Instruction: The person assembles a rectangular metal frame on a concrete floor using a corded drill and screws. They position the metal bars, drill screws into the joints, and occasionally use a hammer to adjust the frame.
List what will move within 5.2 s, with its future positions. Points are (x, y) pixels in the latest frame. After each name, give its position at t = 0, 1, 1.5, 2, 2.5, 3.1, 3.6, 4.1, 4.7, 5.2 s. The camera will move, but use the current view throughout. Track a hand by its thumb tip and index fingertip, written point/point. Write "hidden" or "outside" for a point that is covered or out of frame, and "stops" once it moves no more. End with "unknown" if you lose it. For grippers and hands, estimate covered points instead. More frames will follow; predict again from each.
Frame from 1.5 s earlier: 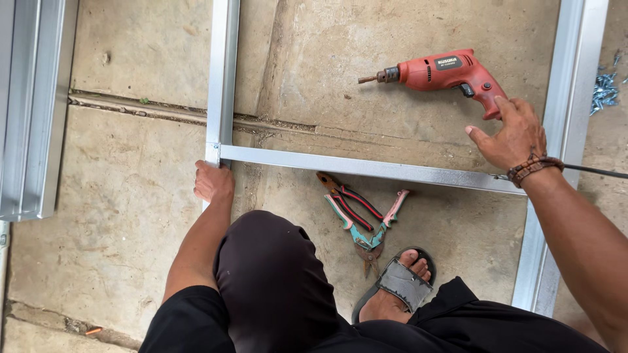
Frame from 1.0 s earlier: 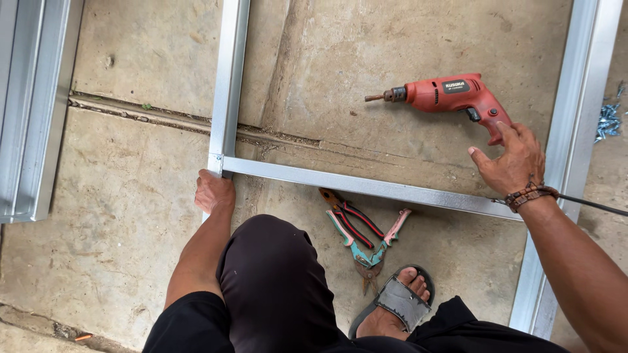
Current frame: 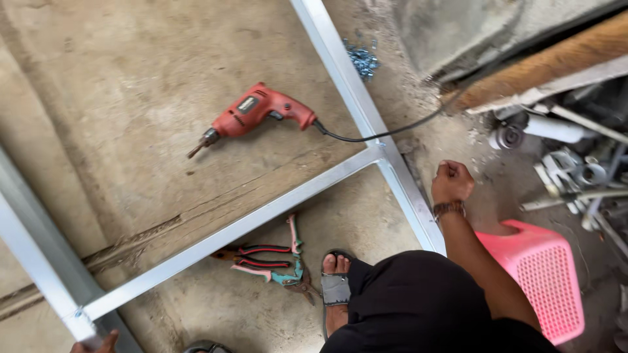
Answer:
red corded drill: (251, 109) (251, 109) (251, 109) (251, 109) (251, 109) (245, 111) (262, 100) (156, 250) (177, 272) (163, 290)
small silver-blue screw: hidden hidden (383, 72) (321, 200) hidden hidden hidden (78, 321) (115, 319) (105, 327)
left hand: (129, 303)/(99, 314) outside (145, 339)/outside (283, 209)/(282, 197) (238, 220)/(241, 221) outside (76, 339)/(79, 334) (71, 327)/(74, 321) (107, 324)/(112, 316) (96, 329)/(100, 320)
right hand: (441, 158)/(442, 159) (368, 73)/(369, 66) (378, 63)/(384, 59) (323, 201)/(325, 195) (265, 225)/(255, 210) (257, 108)/(265, 117) (314, 136)/(274, 149) (194, 268)/(187, 243) (210, 285)/(190, 257) (195, 314)/(190, 289)

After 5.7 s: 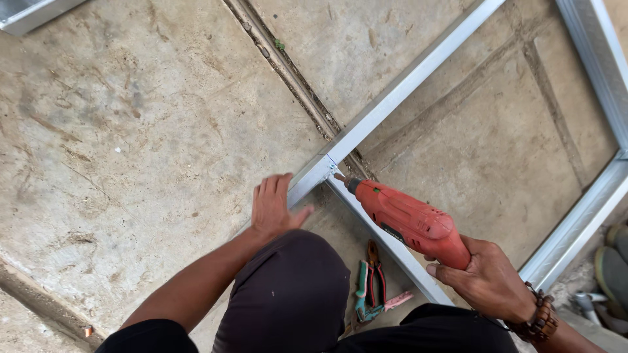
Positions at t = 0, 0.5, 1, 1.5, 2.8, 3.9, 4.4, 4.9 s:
red corded drill: (410, 222) (395, 200) (389, 192) (386, 188) (381, 191) (374, 189) (384, 193) (380, 182)
small silver-blue screw: (334, 175) (325, 169) (321, 167) (318, 165) (314, 169) (313, 162) (315, 167) (313, 159)
left hand: (310, 206)/(287, 173) (298, 208)/(283, 195) (303, 209)/(283, 195) (305, 208)/(283, 194) (302, 209)/(282, 196) (297, 206)/(287, 192) (274, 219)/(260, 207) (271, 223)/(261, 213)
right hand: (429, 269)/(426, 242) (417, 245)/(426, 240) (412, 234)/(422, 233) (406, 232)/(418, 230) (402, 234)/(415, 232) (391, 229)/(410, 230) (401, 231)/(417, 241) (398, 221)/(416, 225)

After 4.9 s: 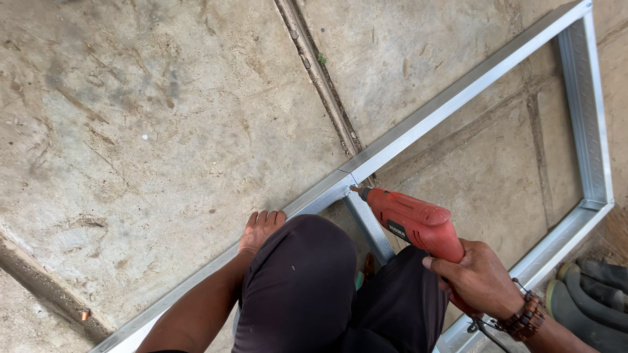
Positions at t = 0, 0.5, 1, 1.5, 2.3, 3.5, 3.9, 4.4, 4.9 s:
red corded drill: (414, 223) (412, 220) (411, 219) (407, 220) (406, 216) (402, 219) (404, 217) (401, 224) (398, 224)
right hand: (424, 259)/(436, 263) (424, 254)/(441, 270) (423, 256)/(433, 257) (422, 254)/(430, 249) (422, 249)/(432, 245) (416, 250)/(430, 251) (421, 251)/(432, 251) (417, 256)/(427, 256) (418, 256)/(425, 248)

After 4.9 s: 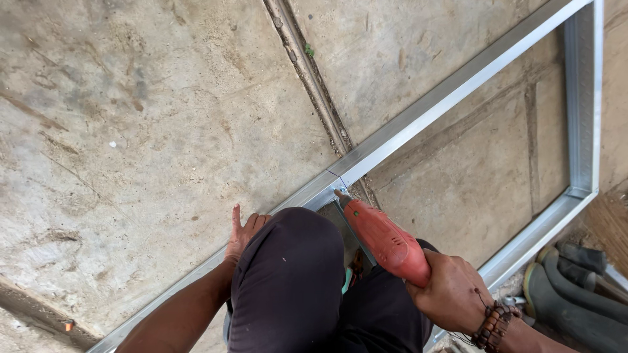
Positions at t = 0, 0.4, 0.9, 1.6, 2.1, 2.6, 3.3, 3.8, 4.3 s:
red corded drill: (387, 242) (388, 236) (382, 245) (473, 270) (497, 348) outside outside outside outside
small silver-blue screw: (335, 191) (333, 189) (346, 181) stops
left hand: (276, 243)/(267, 217) (275, 242)/(267, 217) (274, 238)/(264, 217) (268, 238)/(260, 221) (250, 218)/(245, 193) (392, 255)/(416, 220) (384, 271)/(386, 266) (383, 286)/(395, 278) (385, 282)/(388, 277)
right hand: (406, 278)/(413, 267) (406, 268)/(414, 264) (407, 276)/(414, 261) (483, 317)/(488, 299) outside outside outside outside outside

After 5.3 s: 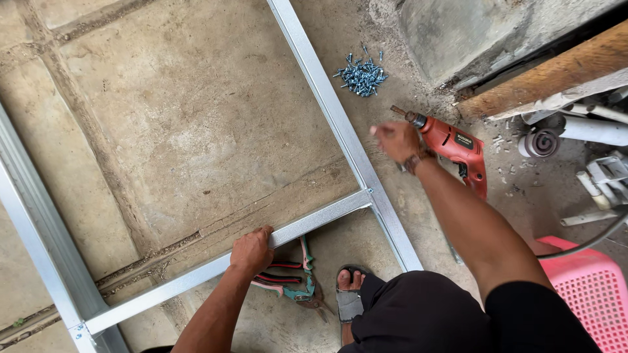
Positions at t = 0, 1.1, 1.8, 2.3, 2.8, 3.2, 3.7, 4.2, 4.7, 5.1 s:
red corded drill: (457, 146) (457, 146) (452, 143) (444, 146) (454, 165) (464, 188) (439, 222) (455, 231) (468, 242) (450, 237)
small silver-blue screw: hidden (322, 190) hidden hidden hidden hidden (331, 181) (344, 184) (368, 206) (368, 212)
left hand: (269, 250)/(271, 231) (320, 197)/(325, 196) (318, 208)/(318, 210) (317, 219)/(318, 221) (303, 190)/(302, 193) (311, 184)/(310, 182) (321, 179)/(329, 177) (337, 184)/(346, 181) (373, 215)/(380, 214) (308, 232)/(305, 216)
right hand: (368, 130)/(372, 130) (330, 192)/(329, 188) (481, 139)/(496, 135) (452, 166)/(462, 163) (425, 157)/(431, 145) (450, 200)/(454, 185) (465, 266)/(461, 246) (476, 277)/(474, 255) (508, 304)/(500, 286) (485, 283)/(495, 280)

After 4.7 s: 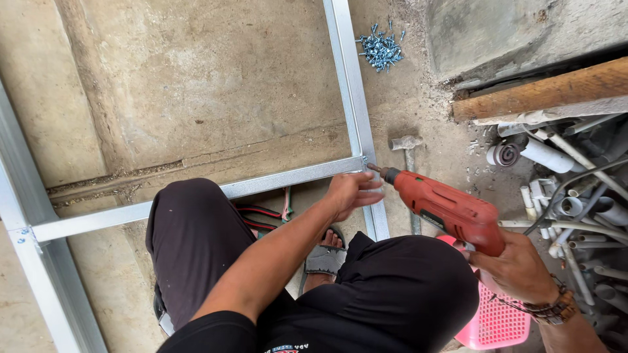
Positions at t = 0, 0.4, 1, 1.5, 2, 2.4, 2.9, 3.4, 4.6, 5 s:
red corded drill: (448, 209) (434, 200) (428, 188) (426, 185) (422, 180) (418, 177) (419, 172) (417, 173) (417, 177) (420, 178)
left hand: (366, 175)/(371, 177) (299, 180)/(298, 165) (302, 173)/(302, 171) (302, 173)/(302, 171) stops
right hand: (467, 261)/(463, 248) (456, 242)/(462, 241) (448, 230)/(457, 232) (447, 227)/(460, 232) (442, 221)/(463, 238) (442, 221)/(460, 237) (446, 217)/(464, 236) (441, 218)/(455, 230) (442, 220)/(458, 238) (444, 223)/(459, 237)

